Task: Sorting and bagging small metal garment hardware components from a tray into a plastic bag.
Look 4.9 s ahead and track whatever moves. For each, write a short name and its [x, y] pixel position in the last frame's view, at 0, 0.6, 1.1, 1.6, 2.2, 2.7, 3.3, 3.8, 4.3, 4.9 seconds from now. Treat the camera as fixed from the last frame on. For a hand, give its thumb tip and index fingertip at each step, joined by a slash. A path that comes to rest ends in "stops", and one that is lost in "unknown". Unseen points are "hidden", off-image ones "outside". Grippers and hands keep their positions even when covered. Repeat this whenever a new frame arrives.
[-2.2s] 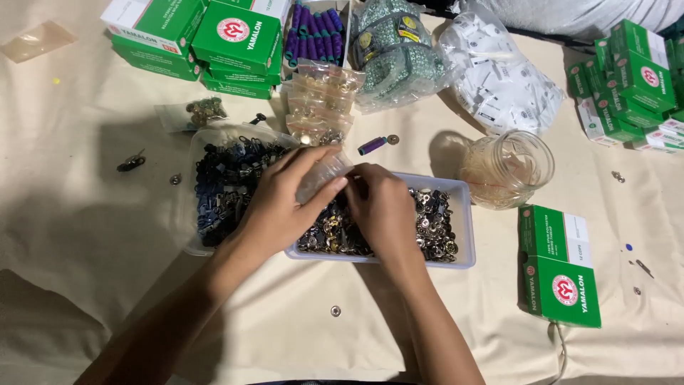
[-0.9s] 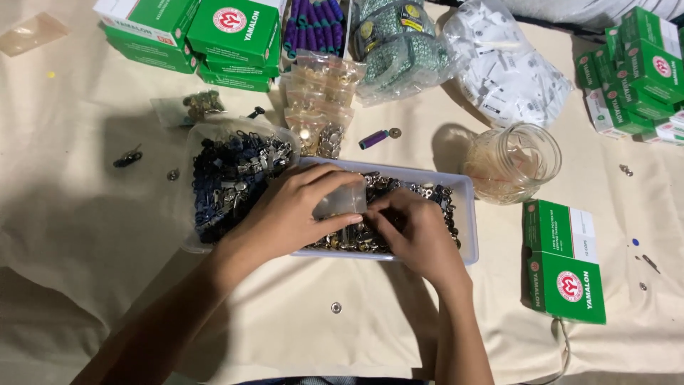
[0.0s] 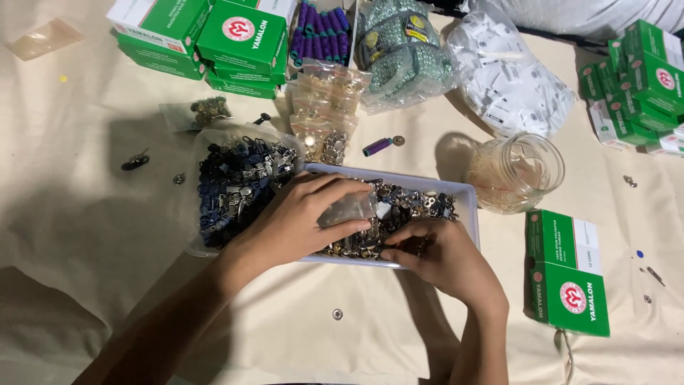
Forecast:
small clear plastic zip bag: [348, 209] [352, 218] [340, 189] [344, 197] [349, 207] [337, 193] [332, 183] [338, 188] [343, 198] [345, 206]
left hand: [368, 227]/[372, 191] [370, 240]/[373, 200] [358, 202]/[362, 162] [364, 209]/[368, 170] [366, 226]/[369, 184] [357, 206]/[356, 169] [345, 188]/[355, 151] [356, 197]/[360, 158] [362, 215]/[368, 171] [358, 227]/[365, 183]
right hand: [389, 256]/[387, 244] [390, 210]/[388, 209] [385, 196]/[378, 184] [379, 191]/[376, 186] [385, 194]/[378, 186] [373, 205]/[369, 193] [377, 210]/[367, 200] [362, 213]/[355, 201] [376, 201]/[375, 191] [386, 199]/[388, 191]

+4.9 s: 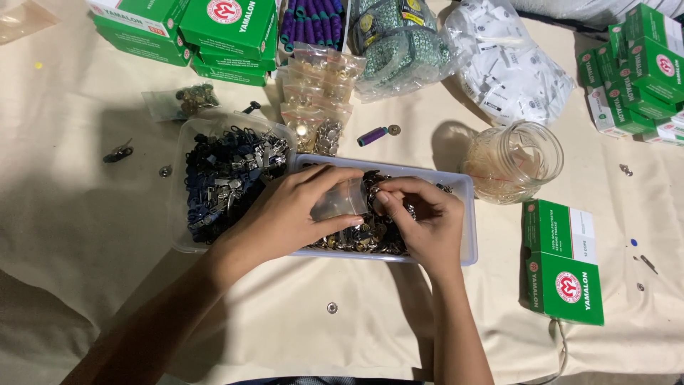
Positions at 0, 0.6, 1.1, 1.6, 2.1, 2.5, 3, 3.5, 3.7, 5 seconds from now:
small clear plastic zip bag: [339, 200] [331, 181] [323, 174] [324, 176] [324, 176] [324, 177] [324, 177] [331, 185] [332, 185] [332, 179]
left hand: [352, 222]/[359, 176] [347, 192]/[356, 160] [337, 181]/[345, 145] [339, 181]/[347, 147] [340, 182]/[348, 148] [340, 182]/[348, 147] [341, 183]/[347, 151] [349, 199]/[353, 155] [350, 201]/[355, 156] [345, 189]/[353, 166]
right hand: [380, 192]/[383, 185] [381, 185]/[375, 177] [365, 197]/[360, 182] [363, 198]/[359, 184] [362, 198]/[359, 184] [362, 200]/[360, 184] [373, 194]/[370, 185] [358, 209]/[354, 200] [358, 209]/[357, 197] [375, 183]/[369, 183]

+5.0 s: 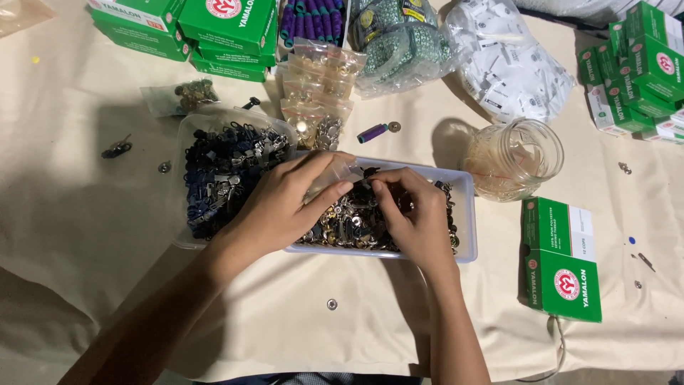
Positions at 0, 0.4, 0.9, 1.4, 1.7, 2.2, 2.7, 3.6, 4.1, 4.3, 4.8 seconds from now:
small clear plastic zip bag: [333, 175] [334, 179] [334, 179] [334, 179] [334, 178] [335, 178] [335, 179] [315, 163] [332, 193] stops
left hand: [346, 186]/[354, 163] [347, 189]/[354, 163] [348, 189]/[354, 162] [347, 188]/[352, 164] [346, 189]/[353, 164] [346, 188]/[351, 162] [348, 190]/[353, 163] [326, 166]/[337, 150] [322, 202]/[334, 179] [314, 210]/[337, 172] [334, 205]/[336, 185]
right hand: [376, 180]/[370, 180] [372, 181]/[365, 183] [371, 182]/[364, 184] [369, 182]/[364, 188] [369, 183]/[363, 187] [368, 184]/[362, 188] [368, 184]/[362, 189] [349, 211]/[348, 201] [346, 223]/[349, 201] [361, 200]/[360, 186] [353, 210]/[359, 179]

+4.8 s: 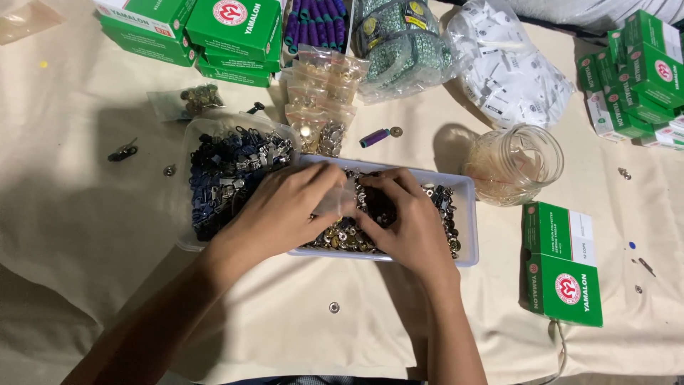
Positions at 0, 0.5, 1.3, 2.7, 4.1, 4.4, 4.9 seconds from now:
small clear plastic zip bag: [337, 200] [338, 203] [344, 225] [345, 210] [329, 200] [329, 192] [351, 226]
left hand: [337, 209]/[339, 188] [325, 201]/[348, 185] [337, 226]/[361, 206] [338, 214]/[355, 201] [352, 215]/[367, 197] [344, 201]/[364, 193] [339, 225]/[352, 216]
right hand: [355, 213]/[362, 183] [381, 199]/[369, 183] [372, 229]/[377, 198] [376, 213]/[374, 199] [358, 223]/[360, 208] [394, 205]/[393, 185] [381, 216]/[379, 209]

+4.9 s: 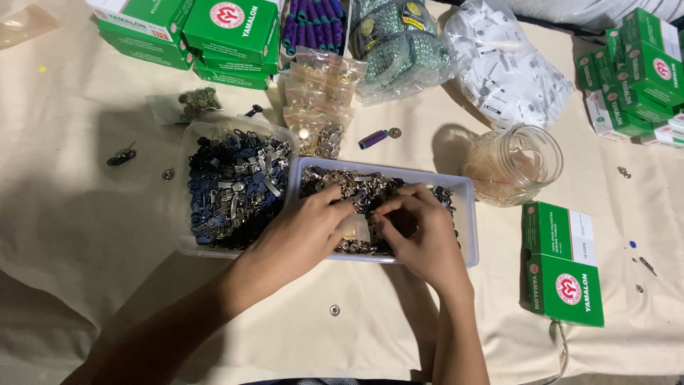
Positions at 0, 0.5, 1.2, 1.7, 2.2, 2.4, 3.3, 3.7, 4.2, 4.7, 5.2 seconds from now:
small clear plastic zip bag: [352, 227] [343, 199] [351, 224] [340, 206] [336, 194] [329, 201] [338, 199] [345, 205] [353, 219] stops
left hand: [339, 226]/[352, 217] [336, 203]/[353, 172] [342, 226]/[359, 211] [327, 205]/[340, 188] [335, 192]/[357, 177] [352, 193]/[370, 177] [365, 192]/[379, 173] [363, 206]/[370, 186] [343, 226]/[356, 204] [338, 222]/[351, 202] [347, 226]/[353, 201]
right hand: [381, 217]/[379, 210] [369, 219]/[363, 207] [450, 192]/[441, 176] [385, 229]/[388, 219] [430, 200]/[422, 195] [411, 192]/[392, 183] [415, 185]/[392, 166] [518, 170]/[490, 215] [395, 197]/[391, 191] [401, 180]/[398, 181] [425, 184]/[420, 179]

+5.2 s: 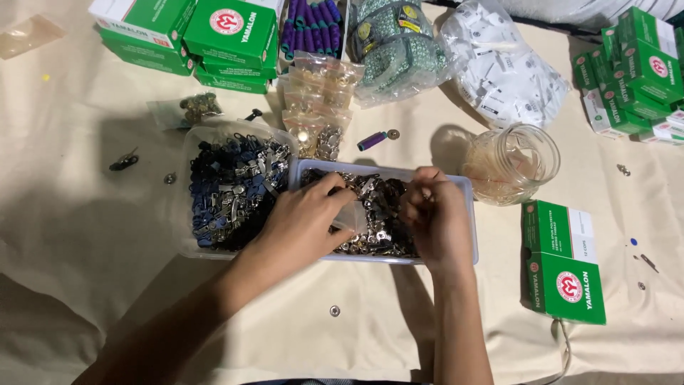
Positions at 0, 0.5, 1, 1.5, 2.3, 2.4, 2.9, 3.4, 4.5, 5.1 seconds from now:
small clear plastic zip bag: [349, 217] [335, 192] [320, 224] [322, 215] [329, 214] [330, 203] [331, 203] [328, 216] stops
left hand: [345, 228]/[351, 202] [338, 191]/[350, 177] [314, 222]/[325, 214] [328, 232]/[329, 199] [320, 210]/[333, 202] [322, 201]/[337, 185] [330, 201]/[340, 186] [331, 215]/[335, 200] [339, 212]/[338, 196] [339, 214]/[336, 206]
right hand: [422, 184]/[416, 180] [356, 228]/[350, 215] [382, 222]/[384, 214] [381, 218]/[379, 204] [387, 209]/[386, 197] [392, 209]/[392, 192] [388, 209]/[373, 201] [394, 213]/[388, 209] [433, 195]/[417, 193] [396, 216]/[396, 208]

